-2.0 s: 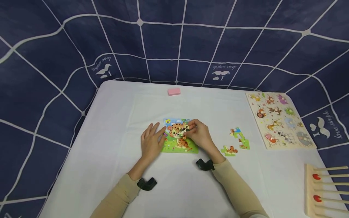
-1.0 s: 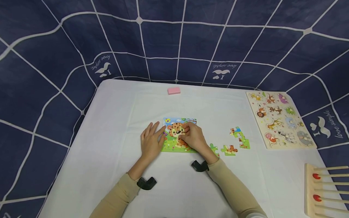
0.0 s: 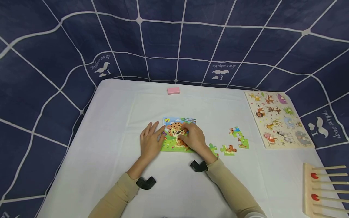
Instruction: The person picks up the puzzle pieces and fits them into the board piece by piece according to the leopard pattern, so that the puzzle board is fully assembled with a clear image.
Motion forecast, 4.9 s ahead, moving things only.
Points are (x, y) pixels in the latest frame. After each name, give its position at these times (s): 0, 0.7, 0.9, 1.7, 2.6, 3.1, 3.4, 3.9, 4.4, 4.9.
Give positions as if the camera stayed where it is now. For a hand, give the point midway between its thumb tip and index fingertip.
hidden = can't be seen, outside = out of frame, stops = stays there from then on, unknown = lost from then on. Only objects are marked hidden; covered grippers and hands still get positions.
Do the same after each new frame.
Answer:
blue and green puzzle piece: (235, 132) (235, 132) (235, 132) (235, 132) (237, 131) (237, 130) (236, 129) (236, 129) (230, 126) (199, 127)
right hand: (178, 135) (179, 136) (189, 133) (245, 125) (237, 134) (237, 132) (239, 128) (241, 129) (234, 126) (201, 128)

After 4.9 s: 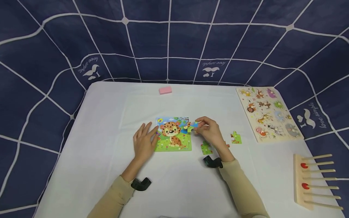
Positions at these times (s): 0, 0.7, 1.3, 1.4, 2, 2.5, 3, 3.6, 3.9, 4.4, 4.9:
blue and green puzzle piece: (192, 126) (183, 129) stops
right hand: (194, 126) (182, 131) (182, 132) (182, 132) (181, 132) (181, 133) (186, 132) (233, 133) (233, 134) (224, 136) (215, 141)

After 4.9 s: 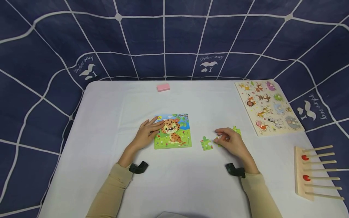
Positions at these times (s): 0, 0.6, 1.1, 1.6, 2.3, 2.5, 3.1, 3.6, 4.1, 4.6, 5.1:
green flowery grass puzzle piece: (207, 144) (207, 144) (206, 144) (207, 144) (174, 138) (167, 139) (161, 141) stops
right hand: (215, 137) (210, 142) (208, 146) (208, 147) (176, 141) (167, 142) (161, 143) (163, 141) (189, 138) (225, 137) (227, 139)

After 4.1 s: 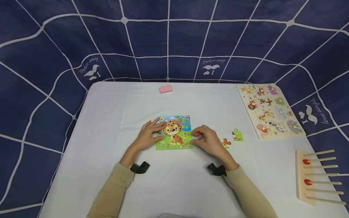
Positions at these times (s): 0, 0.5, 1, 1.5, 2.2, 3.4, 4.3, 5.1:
leopard body puzzle piece: (226, 144) (226, 144) (226, 144) (224, 143) (224, 142) (180, 138) (175, 140) (175, 142)
right hand: (190, 139) (227, 139) (228, 141) (225, 145) (226, 146) (179, 140) (173, 143) (203, 137)

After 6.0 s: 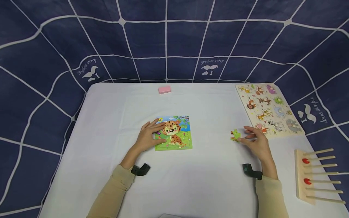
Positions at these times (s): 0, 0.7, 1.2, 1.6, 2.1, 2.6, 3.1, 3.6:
green corner puzzle piece with tail: (236, 136) (236, 135) (236, 136) (237, 134) (215, 131) (188, 136) (185, 141) (185, 141)
right hand: (242, 135) (239, 137) (239, 138) (239, 137) (217, 134) (189, 139) (184, 142) (183, 144)

